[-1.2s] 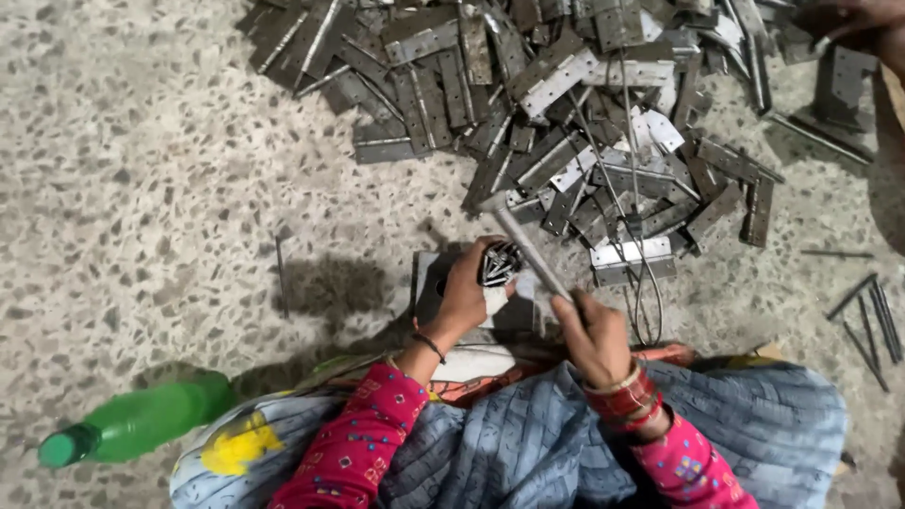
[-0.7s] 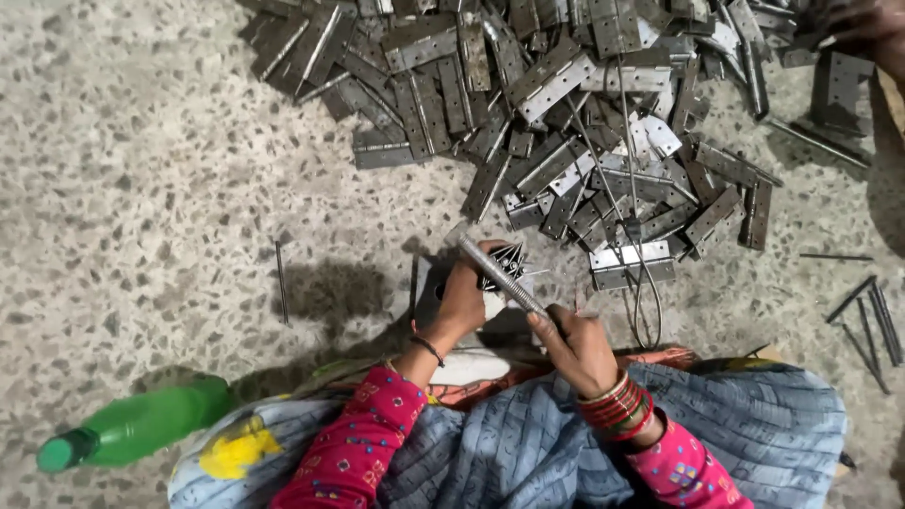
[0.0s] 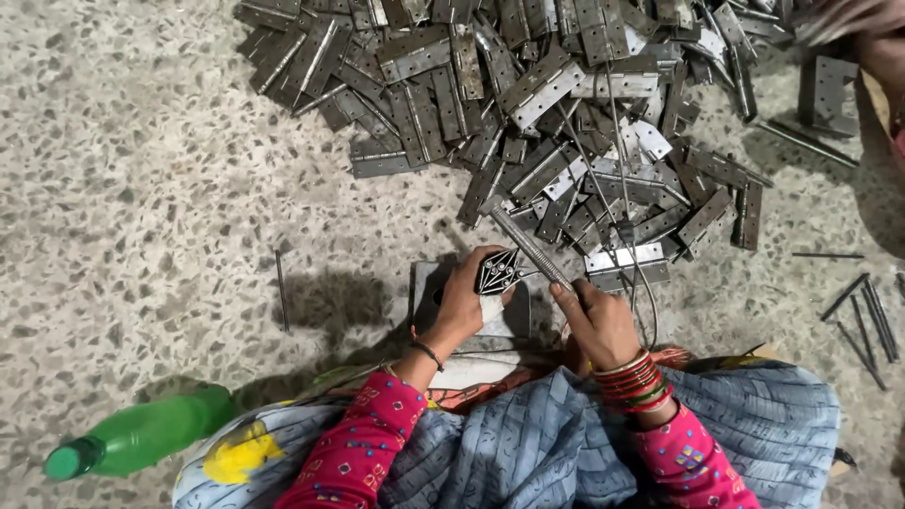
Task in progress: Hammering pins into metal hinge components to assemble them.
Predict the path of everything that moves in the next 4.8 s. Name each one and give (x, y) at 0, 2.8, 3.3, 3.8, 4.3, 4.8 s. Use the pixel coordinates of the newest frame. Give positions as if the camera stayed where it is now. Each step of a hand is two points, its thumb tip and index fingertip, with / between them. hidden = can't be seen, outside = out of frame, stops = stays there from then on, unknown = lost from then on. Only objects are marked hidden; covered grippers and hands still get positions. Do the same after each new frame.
steel hammering rod: (530, 247) hidden hidden (548, 245) (548, 249) (532, 235)

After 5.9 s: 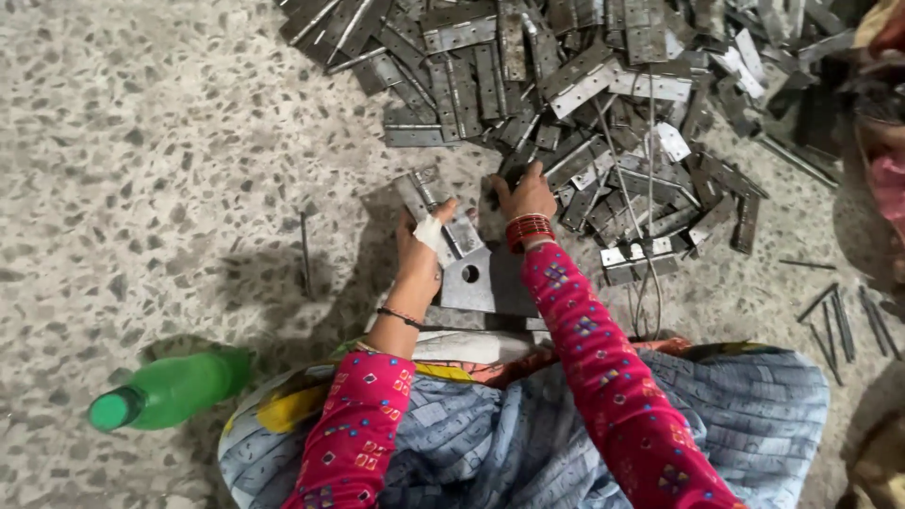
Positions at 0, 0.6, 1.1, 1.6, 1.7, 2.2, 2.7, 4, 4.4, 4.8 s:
steel butt hinge: (438, 216) (442, 212) (449, 210) (456, 227) (457, 243) (474, 240) (465, 237) hidden hidden hidden
steel butt hinge: (515, 170) (509, 173) (527, 171) (521, 248) (509, 260) (513, 276) (517, 261) (449, 238) (428, 233) (450, 251)
left hand: (449, 205)/(431, 191) (447, 212)/(439, 205) (457, 209)/(455, 201) (482, 220)/(473, 223) (492, 225)/(485, 229) (504, 235)/(491, 226) (493, 229)/(487, 223) (452, 220)/(439, 219) (434, 210)/(438, 213) (470, 230)/(471, 232)
right hand: (495, 181)/(532, 173) (500, 183)/(523, 181) (519, 188)/(533, 191) (518, 283)/(535, 258) (512, 288)/(526, 259) (528, 274)/(516, 270) (546, 264)/(531, 260) (553, 186)/(554, 183) (558, 203)/(575, 198) (611, 213)/(647, 224)

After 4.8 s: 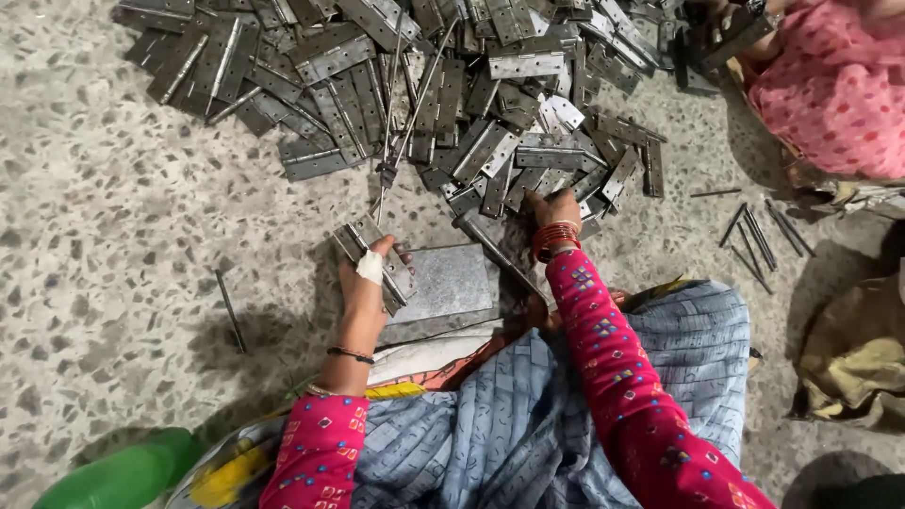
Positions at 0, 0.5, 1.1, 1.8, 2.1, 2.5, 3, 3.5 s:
steel butt hinge: (373, 263) (379, 265) (392, 266) hidden hidden hidden hidden hidden
steel butt hinge: (526, 191) (515, 207) (479, 216) (391, 262) (396, 265) hidden hidden hidden
steel butt hinge: hidden hidden hidden (497, 208) (477, 214) (399, 260) (394, 262) (414, 266)
steel butt hinge: hidden hidden hidden hidden hidden hidden (548, 226) (508, 205)
left hand: (389, 238)/(390, 240) (391, 242)/(393, 243) (397, 237)/(399, 247) (405, 250)/(405, 244) (400, 241)/(395, 260) (409, 246)/(396, 238) (408, 251)/(405, 239) (394, 230)/(417, 233)
right hand: (527, 195)/(561, 199) (532, 210)/(539, 209) (502, 230)/(496, 231) (504, 221)/(510, 228) (486, 219)/(488, 220) (510, 225)/(515, 216) (537, 242)/(547, 210) (503, 217)/(510, 205)

